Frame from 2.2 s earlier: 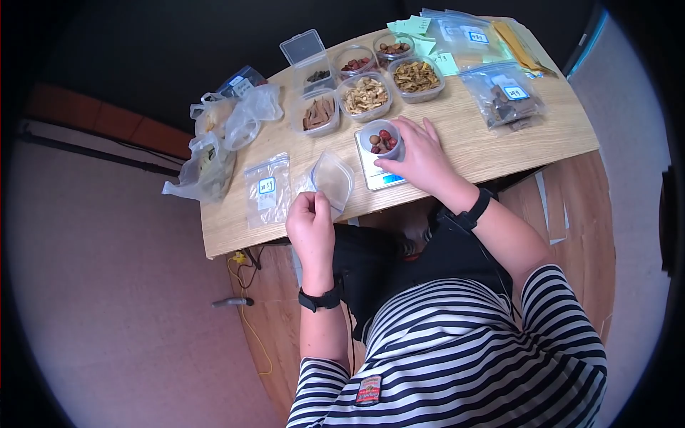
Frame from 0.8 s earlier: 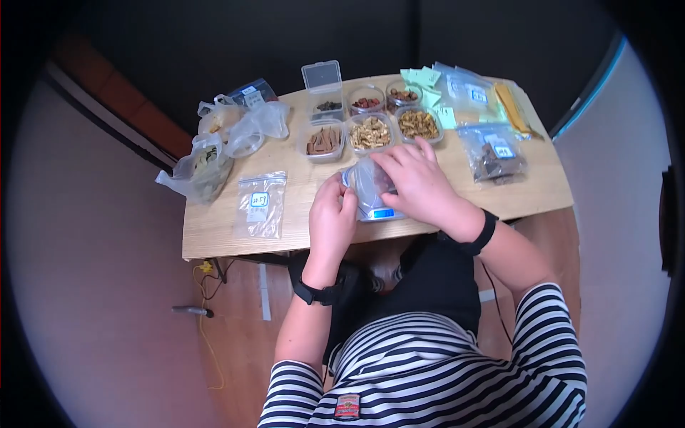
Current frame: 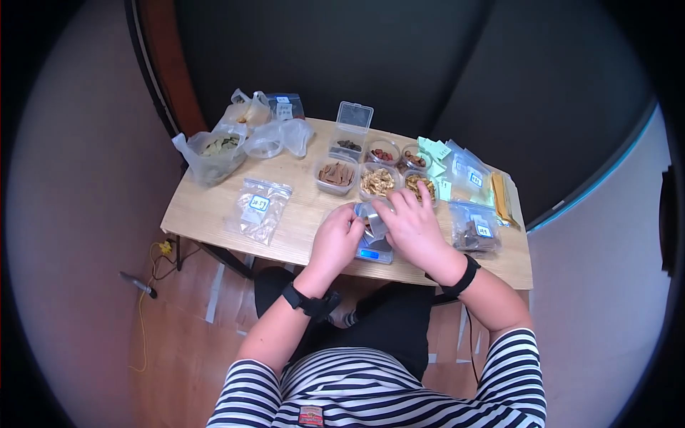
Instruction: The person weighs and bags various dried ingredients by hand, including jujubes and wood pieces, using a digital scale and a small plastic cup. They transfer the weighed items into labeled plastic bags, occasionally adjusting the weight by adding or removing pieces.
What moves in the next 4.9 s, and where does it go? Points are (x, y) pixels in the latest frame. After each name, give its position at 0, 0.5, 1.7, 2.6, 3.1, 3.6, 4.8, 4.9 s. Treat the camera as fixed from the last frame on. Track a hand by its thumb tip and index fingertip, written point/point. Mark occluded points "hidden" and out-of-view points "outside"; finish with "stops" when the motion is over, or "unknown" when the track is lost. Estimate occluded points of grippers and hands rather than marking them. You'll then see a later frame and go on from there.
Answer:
zip bag labeled 26.4g: (358, 223) (358, 222) (355, 246) (364, 278) (362, 295) (368, 291) (481, 218) (477, 221)
left hand: (359, 219)/(355, 222) (347, 212)/(347, 216) (339, 245)/(350, 247) (343, 262)/(342, 261) (362, 292)/(360, 288) (343, 285)/(338, 284) (327, 225)/(324, 232) (329, 227)/(325, 233)
right hand: (392, 220)/(378, 201) (387, 225)/(389, 191) (341, 273)/(353, 226) (385, 267)/(371, 263) (374, 297)/(372, 291) (394, 292)/(389, 285) (500, 213)/(495, 221) (495, 216)/(493, 223)

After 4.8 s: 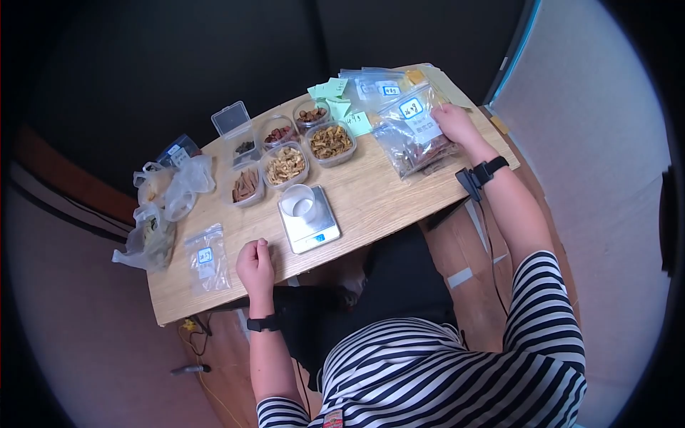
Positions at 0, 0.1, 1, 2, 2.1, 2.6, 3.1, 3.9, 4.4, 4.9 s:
right hand: (432, 110)/(433, 121) (431, 115)/(435, 123) (407, 140)/(414, 131) (361, 198)/(373, 203) stops

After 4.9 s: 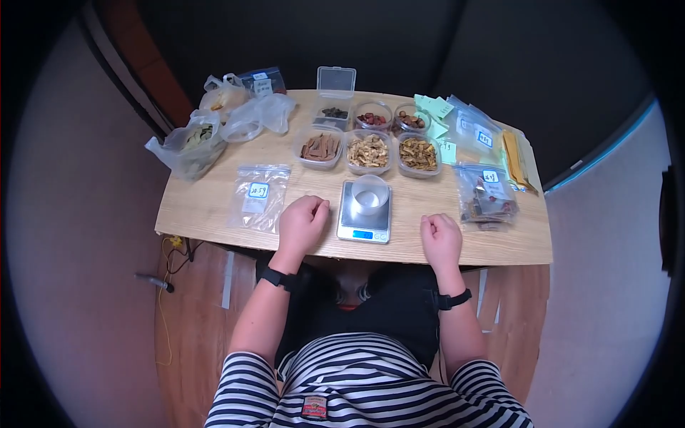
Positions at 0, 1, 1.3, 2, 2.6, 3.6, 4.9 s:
small clear plastic cup: (369, 195) (369, 195) (369, 195) (369, 195) (370, 194) (391, 180) (407, 145)
left hand: (325, 203)/(322, 207) (327, 205)/(322, 208) (327, 205)/(322, 209) (346, 214)/(327, 182) (376, 216)/(362, 172) (393, 199)/(383, 159) (417, 159)/(401, 131)
right hand: (424, 218)/(428, 228) (423, 218)/(427, 228) (431, 203)/(433, 209) (412, 165)/(405, 142) (409, 163)/(403, 144) (420, 150)/(416, 141) (405, 139)/(403, 135)

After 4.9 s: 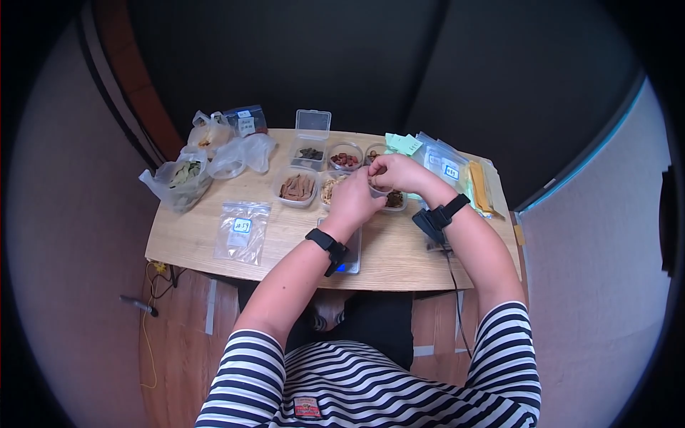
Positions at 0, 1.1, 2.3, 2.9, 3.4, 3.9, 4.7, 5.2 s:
small clear plastic cup: (375, 185) (360, 187) (346, 213) (336, 233) stops
bunch of yellow-brown dried herb pieces: (377, 174) (357, 190) (346, 216) (335, 236) stops
left hand: (383, 199)/(369, 174) (367, 200)/(349, 167) (352, 229)/(336, 193) (319, 231)/(307, 209) (298, 227)/(293, 237) stops
right hand: (372, 181)/(371, 176) (381, 195)/(385, 187) (375, 200)/(377, 203) (383, 231)/(384, 239) (381, 233)/(383, 240) (379, 235)/(381, 240) (377, 235)/(379, 241) (355, 188)/(359, 191)

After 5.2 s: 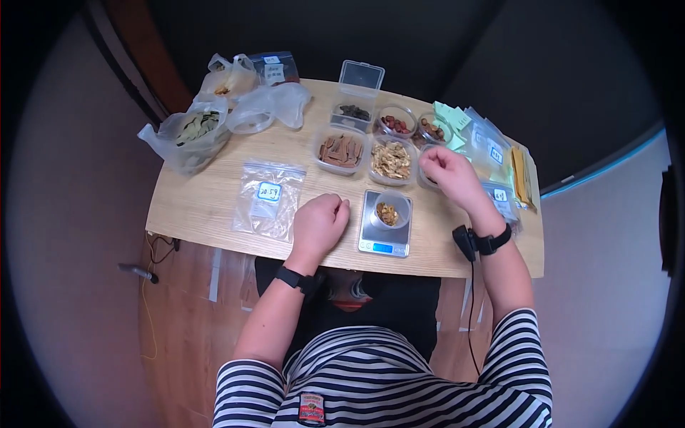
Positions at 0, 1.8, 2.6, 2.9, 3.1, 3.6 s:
brown bark piece: hidden (339, 140) (350, 148) (390, 190) (392, 207) (389, 212)
right hand: (420, 163)/(420, 166) (341, 138)/(342, 136) (347, 144)/(353, 138) (395, 193)/(399, 186) (398, 210)/(401, 204) (426, 214)/(432, 215)

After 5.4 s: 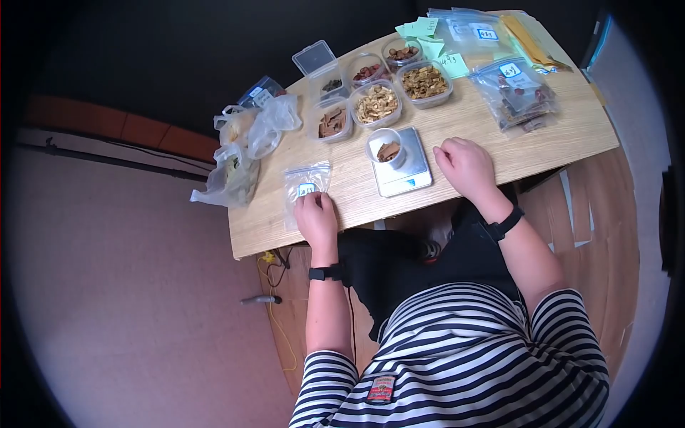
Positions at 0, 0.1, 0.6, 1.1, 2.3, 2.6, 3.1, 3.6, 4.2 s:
small clear plastic cup: (387, 149) (387, 149) (387, 149) (387, 149) (391, 151) (388, 147) (383, 155) (385, 156) (364, 149)
zip bag labeled 20.5g: (307, 188) (312, 191) (376, 228) (364, 233) (357, 199) (361, 183) (371, 174) (381, 179) (372, 183)
left hand: (324, 195)/(320, 197) (325, 200)/(323, 202) (386, 259)/(381, 257) (382, 241)/(382, 248) (345, 196)/(346, 211) (350, 179)/(350, 194) (357, 174)/(354, 184) (364, 166)/(365, 169) (347, 164)/(356, 159)
right hand: (438, 150)/(450, 158) (439, 150)/(449, 157) (398, 213)/(404, 232) (385, 252)/(390, 247) (394, 175)/(407, 136) (382, 168)/(393, 127) (389, 176)/(383, 133) (397, 169)/(375, 150) (370, 153)/(349, 147)

